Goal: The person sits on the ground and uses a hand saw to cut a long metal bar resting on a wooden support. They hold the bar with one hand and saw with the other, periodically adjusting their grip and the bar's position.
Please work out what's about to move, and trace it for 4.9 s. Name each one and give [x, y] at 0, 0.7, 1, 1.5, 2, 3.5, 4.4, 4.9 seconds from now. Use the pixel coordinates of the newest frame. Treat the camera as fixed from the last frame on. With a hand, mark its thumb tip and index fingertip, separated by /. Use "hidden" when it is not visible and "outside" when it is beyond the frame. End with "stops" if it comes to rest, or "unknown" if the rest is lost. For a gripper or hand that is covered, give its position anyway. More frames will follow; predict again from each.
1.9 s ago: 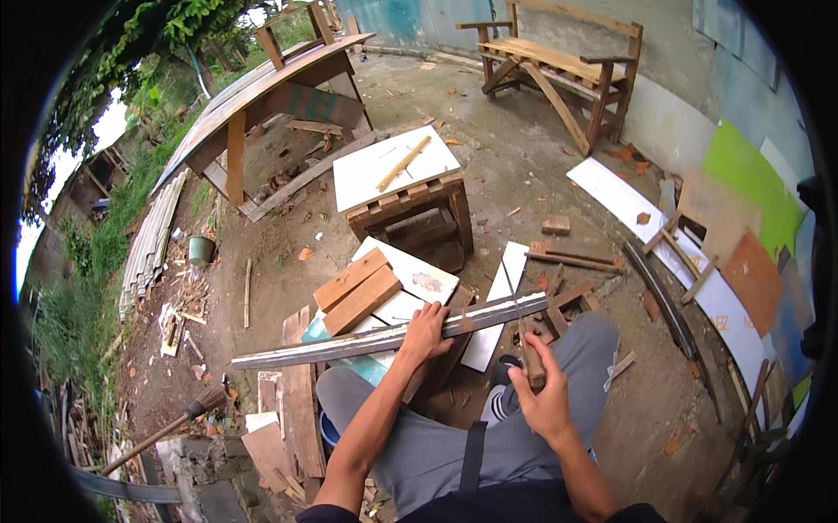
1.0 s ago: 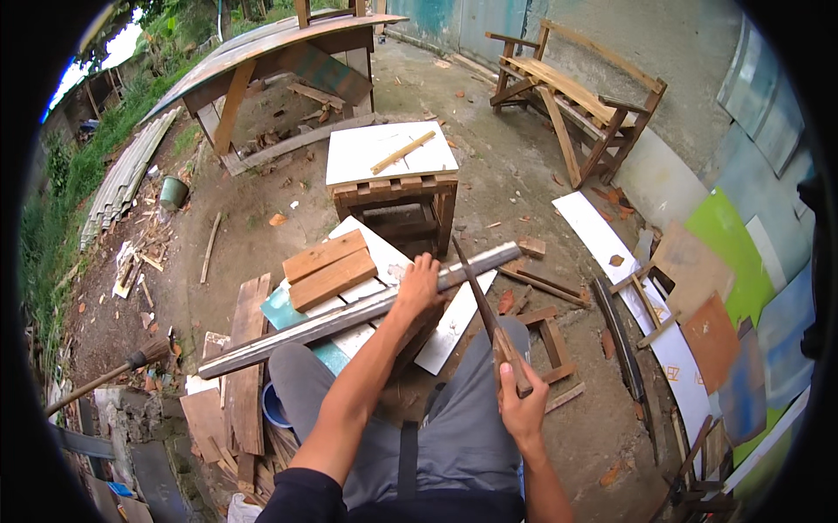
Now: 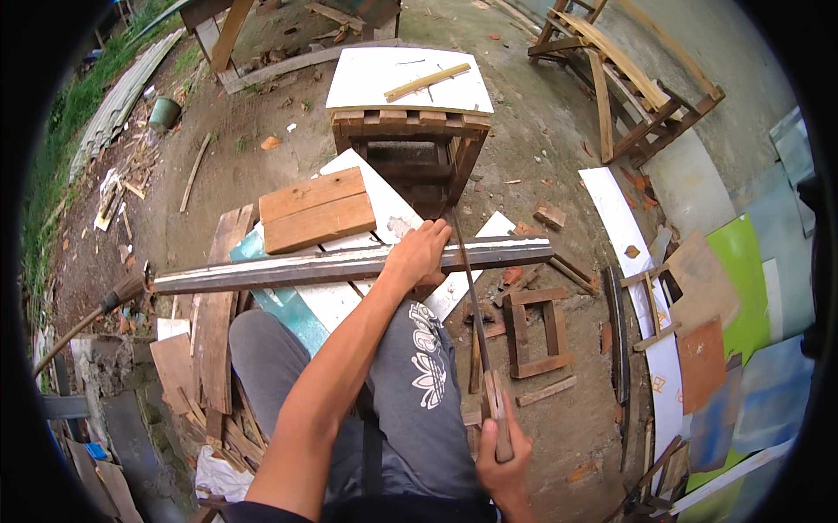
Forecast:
hand saw with wooden handle: [482, 340] [463, 239] [490, 336] [486, 352] [481, 322] [459, 252] [454, 254] [464, 279]
left hand: [437, 275]/[442, 237] [433, 269]/[440, 236] [437, 260]/[443, 239] [437, 255]/[442, 234] [434, 267]/[440, 233] [435, 268]/[430, 231] [435, 261]/[430, 226] [436, 260]/[429, 226]
right hand: [484, 404]/[504, 368] [469, 292]/[469, 278] [496, 422]/[498, 398] [493, 435]/[498, 408] [493, 401]/[495, 381] [465, 321]/[477, 297] [461, 327]/[475, 301] [472, 354]/[483, 329]

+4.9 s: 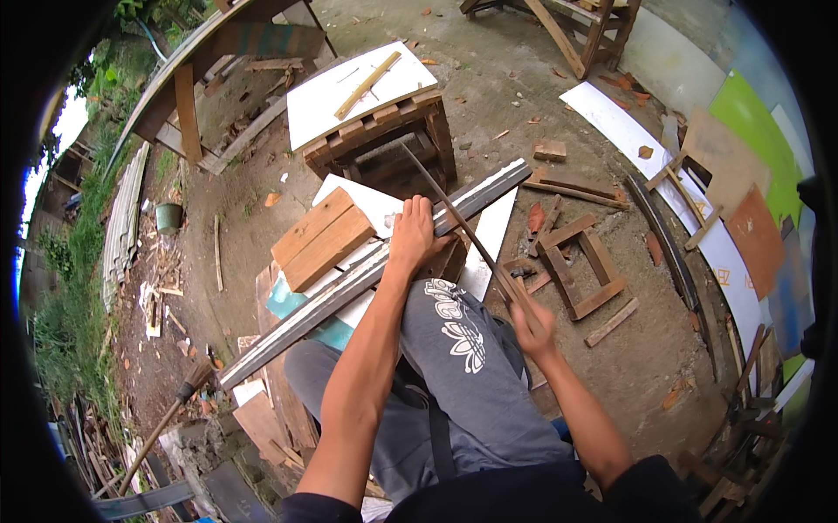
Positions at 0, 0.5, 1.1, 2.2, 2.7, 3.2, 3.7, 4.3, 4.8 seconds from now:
hand saw with wooden handle: [477, 243] [501, 274] [503, 277] [504, 289] [498, 250] [491, 262] [475, 257] [451, 210] [453, 215]
left hand: [449, 236]/[428, 209] [452, 235]/[430, 207] [451, 238]/[431, 207] [449, 234]/[428, 205] [471, 257]/[438, 224] [445, 244]/[436, 207] [452, 253]/[443, 213] [450, 258]/[439, 210] [450, 258]/[434, 213]
right hand: [511, 311]/[514, 283] [538, 348]/[538, 320] [544, 351]/[541, 325] [540, 363]/[544, 332] [539, 321]/[540, 300] [514, 335]/[520, 295] [514, 345]/[509, 295] [483, 293]/[483, 240] [479, 293]/[479, 246]

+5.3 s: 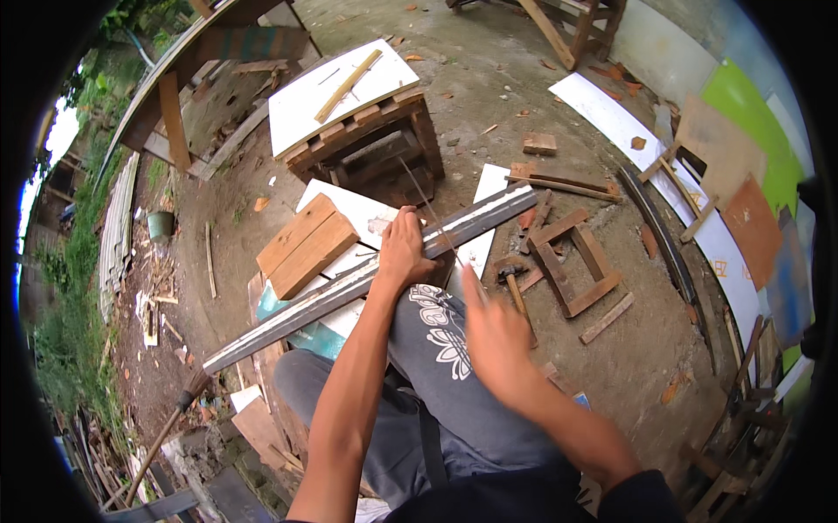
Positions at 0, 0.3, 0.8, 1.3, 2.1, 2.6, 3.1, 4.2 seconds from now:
hand saw with wooden handle: [445, 235] [433, 212] [430, 206] [429, 202] [485, 294] [482, 288] [485, 296] [490, 306]
right hand: [480, 326]/[477, 276] [463, 278]/[458, 228] [467, 273]/[457, 226] [461, 264]/[452, 220] [526, 373]/[514, 326] [514, 361]/[508, 312] [523, 371]/[508, 316] [531, 379]/[528, 344]

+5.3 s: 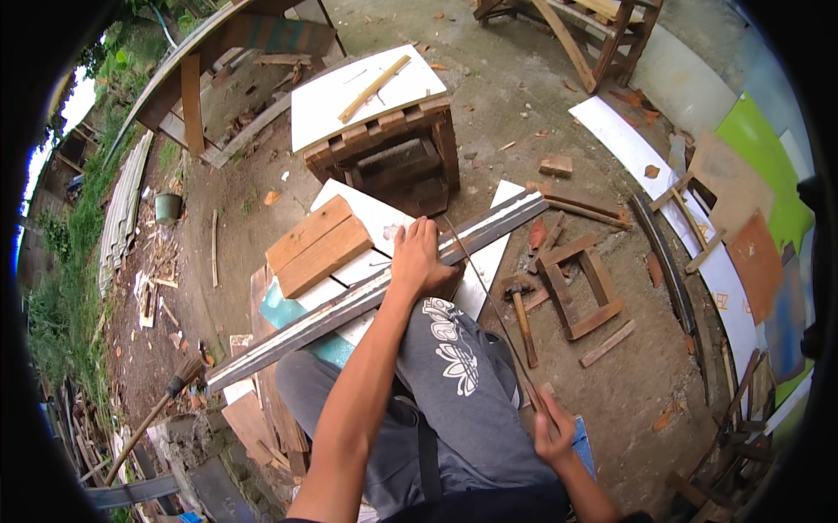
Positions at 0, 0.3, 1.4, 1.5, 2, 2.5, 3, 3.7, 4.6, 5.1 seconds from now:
long gray bar with white streaks: [372, 290] [368, 289] [371, 288] [369, 290] [362, 290] [362, 287] [366, 285] [365, 280] [368, 273] [371, 269]
hand saw with wooden handle: [500, 322] [444, 220] [475, 280] [471, 267] [460, 245] [445, 227] [459, 248] [468, 273] [451, 233] [475, 293]
left hand: [452, 267]/[434, 227] [453, 264]/[432, 228] [454, 271]/[443, 228] [453, 263]/[439, 226] [448, 253]/[432, 221] [450, 255]/[432, 222] [447, 256]/[432, 226] [442, 250]/[423, 217] [438, 255]/[422, 224] [440, 257]/[427, 232]
right hand: [535, 401]/[537, 374] [486, 290]/[484, 264] [506, 355]/[508, 321] [500, 337]/[502, 305] [497, 294]/[496, 264] [481, 270]/[481, 245] [494, 298]/[493, 266] [504, 342]/[505, 305] [477, 291]/[477, 259] [507, 380]/[511, 345]

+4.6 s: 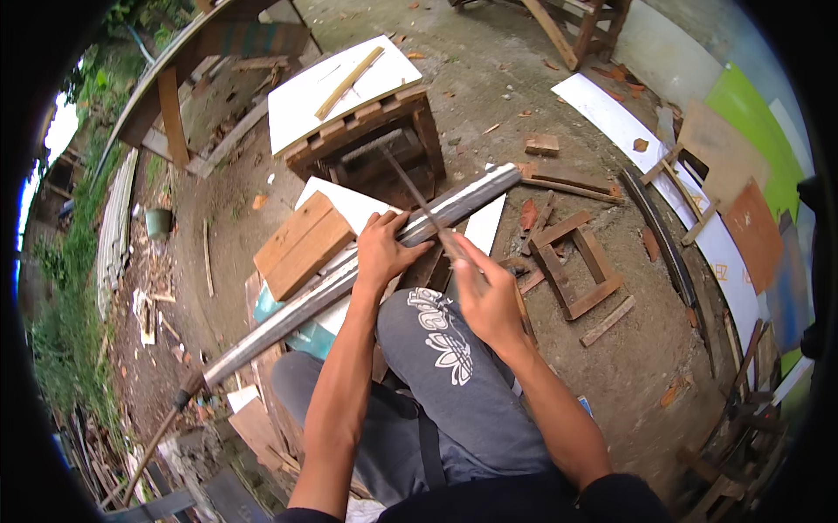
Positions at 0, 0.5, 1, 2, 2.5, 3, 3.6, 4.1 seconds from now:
hand saw with wooden handle: [433, 220] [464, 279] [445, 247] [476, 290] [476, 279] [483, 300] [477, 272] [483, 282]
right hand: [465, 278]/[462, 244] [504, 367]/[504, 330] [463, 286]/[465, 251] [511, 361]/[512, 319] [505, 346]/[507, 303] [513, 359]/[514, 319] [527, 339]/[522, 302] [531, 356]/[528, 319]

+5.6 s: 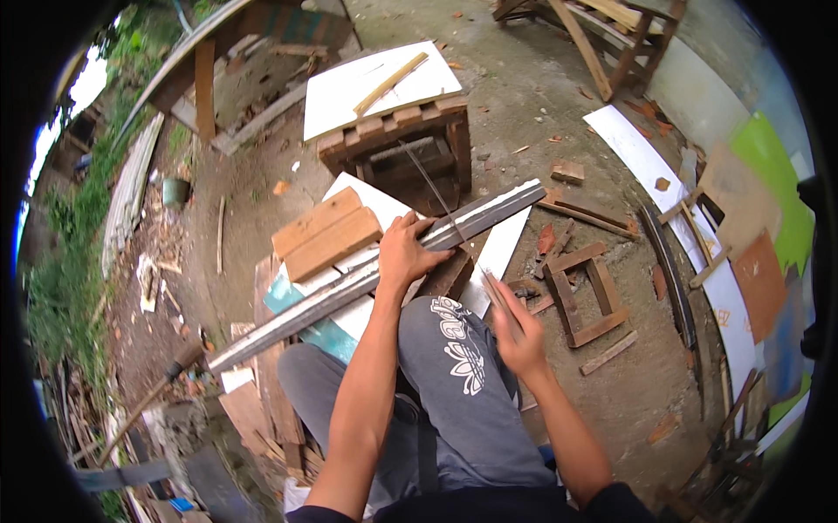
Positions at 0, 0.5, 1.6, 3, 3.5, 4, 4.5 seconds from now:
long gray bar with white streaks: [373, 273] [370, 274] [357, 281] [378, 297] [373, 280] [368, 287] [367, 288]
hand saw with wooden handle: [463, 241] [450, 222] [473, 226] [494, 266] [481, 242] [482, 275] [454, 240]
left hand: [448, 254]/[432, 222] [447, 250]/[432, 218] [405, 268]/[407, 235] [417, 280]/[411, 250] [462, 267]/[441, 227] [461, 267]/[446, 231] [459, 272]/[448, 235]
right hand: [502, 324]/[504, 295] [484, 294]/[485, 265] [514, 289]/[512, 260] [523, 346]/[534, 312] [506, 310]/[514, 281] [518, 337]/[523, 306] [480, 293]/[487, 265]

